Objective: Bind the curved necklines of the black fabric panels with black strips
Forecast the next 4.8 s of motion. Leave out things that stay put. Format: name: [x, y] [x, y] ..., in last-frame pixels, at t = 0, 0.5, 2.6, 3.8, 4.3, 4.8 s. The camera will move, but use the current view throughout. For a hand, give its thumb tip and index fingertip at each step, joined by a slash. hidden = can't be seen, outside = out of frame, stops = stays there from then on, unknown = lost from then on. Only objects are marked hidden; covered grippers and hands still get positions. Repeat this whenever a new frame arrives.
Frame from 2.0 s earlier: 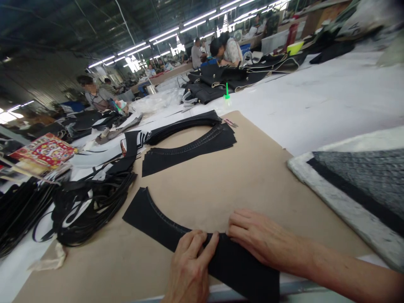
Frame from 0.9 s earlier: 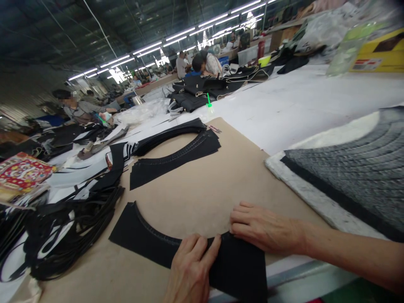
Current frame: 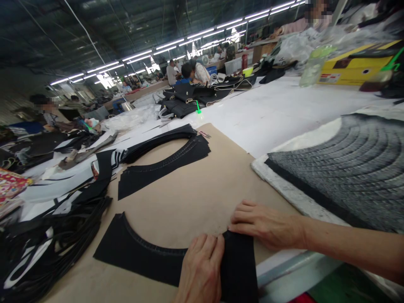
black curved fabric panel: [170, 266] [172, 266] [171, 261] hidden [182, 159] [182, 159]
left hand: [213, 256]/[226, 236] [215, 255]/[226, 228] [152, 262]/[155, 251] unknown

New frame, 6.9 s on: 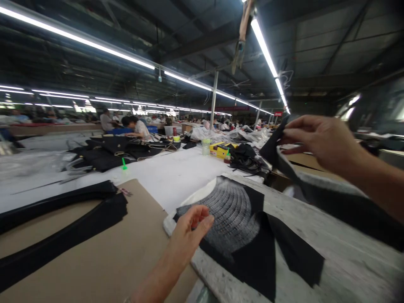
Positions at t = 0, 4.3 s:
black curved fabric panel with gray edge: [319, 194] outside
left hand: [212, 216]/[211, 212] outside
right hand: [284, 129]/[280, 132] outside

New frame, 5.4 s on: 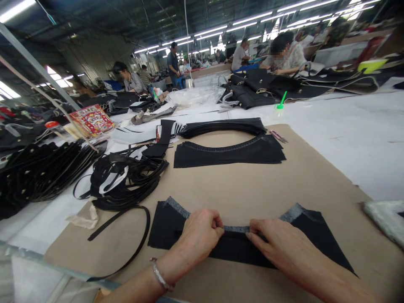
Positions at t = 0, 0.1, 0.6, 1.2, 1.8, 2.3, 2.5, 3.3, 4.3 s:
black curved fabric panel with gray edge: [237, 246] [237, 246] [237, 246] [236, 245] [237, 245] [237, 245] [241, 246] [246, 243] [244, 243]
black binding strip: [237, 235] [237, 235] [237, 234] [236, 234] [236, 236] [236, 235] [243, 235] [247, 235] [246, 234]
left hand: [221, 231]/[223, 232] [221, 231]/[222, 232] [221, 231]/[222, 231] [220, 231]/[222, 232] [219, 231]/[221, 232] [215, 226]/[220, 219] [232, 241]/[248, 239] [235, 245]/[252, 237] [256, 244]/[267, 237]
right hand: [253, 231]/[258, 244] [253, 231]/[258, 244] [254, 229]/[258, 243] [254, 229]/[258, 243] [253, 231]/[256, 238] [251, 232]/[262, 236] [252, 233]/[260, 234] [283, 227]/[288, 233] [305, 218]/[302, 220]

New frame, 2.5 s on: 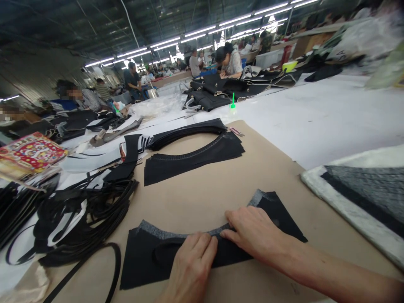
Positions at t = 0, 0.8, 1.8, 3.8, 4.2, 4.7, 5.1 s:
left hand: [205, 248]/[220, 239] [211, 250]/[225, 236] [229, 241]/[238, 230] [184, 243]/[191, 229] [169, 241]/[168, 240] [164, 242]/[168, 241] [168, 240]/[167, 239]
right hand: [225, 231]/[232, 229] [248, 216]/[253, 220] [263, 201]/[262, 204] [241, 243]/[219, 235] [230, 254]/[202, 248] [227, 251]/[199, 247] [227, 252]/[199, 249]

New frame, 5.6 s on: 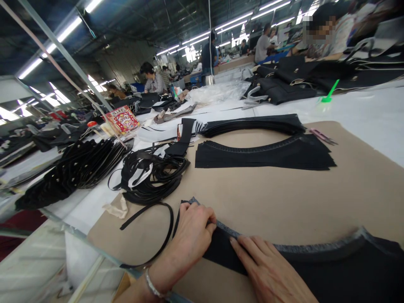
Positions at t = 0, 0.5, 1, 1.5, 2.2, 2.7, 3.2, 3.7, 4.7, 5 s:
black curved fabric panel with gray edge: [281, 268] [281, 268] [275, 264] [273, 260] [271, 259] [269, 259] [263, 255] [259, 258] stops
black binding strip: [281, 255] [283, 256] [277, 254] [275, 254] [272, 253] [271, 252] [263, 251] stops
left hand: [212, 225]/[215, 228] [213, 222]/[213, 224] [201, 211]/[201, 208] [197, 208]/[197, 204] [192, 217]/[202, 211] [184, 204]/[186, 192] unknown
right hand: [256, 267]/[232, 242] [251, 263]/[232, 243] [241, 252]/[222, 231] [239, 251]/[221, 232] [239, 250]/[220, 232] [236, 241]/[218, 227] [205, 215]/[200, 201] [204, 213]/[200, 210] [211, 222]/[199, 220] [211, 222]/[199, 220]

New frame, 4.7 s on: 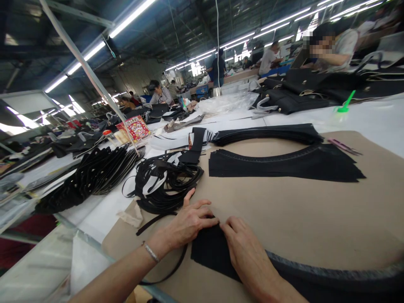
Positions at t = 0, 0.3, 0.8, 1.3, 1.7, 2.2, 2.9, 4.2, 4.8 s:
black curved fabric panel with gray edge: [294, 283] [295, 281] [295, 276] [291, 273] [291, 273] [299, 281] [316, 295] [320, 299] [324, 297]
black binding strip: [294, 272] [295, 270] [295, 271] [293, 269] [293, 269] [305, 274] [317, 278] [322, 280] [328, 280]
left hand: [206, 220]/[221, 224] [204, 223]/[216, 223] [201, 233]/[215, 223] [203, 235]/[214, 222] [198, 238]/[215, 222] [196, 238]/[214, 225] [224, 230]/[236, 236] [225, 260]/[248, 243] [241, 281]/[257, 252]
right hand: [233, 236]/[219, 233] [233, 236]/[219, 233] [225, 230]/[211, 221] [224, 227]/[207, 219] [223, 228]/[207, 215] [224, 233]/[212, 209] [244, 242]/[237, 241] [267, 258]/[256, 265] [270, 261]/[259, 266]

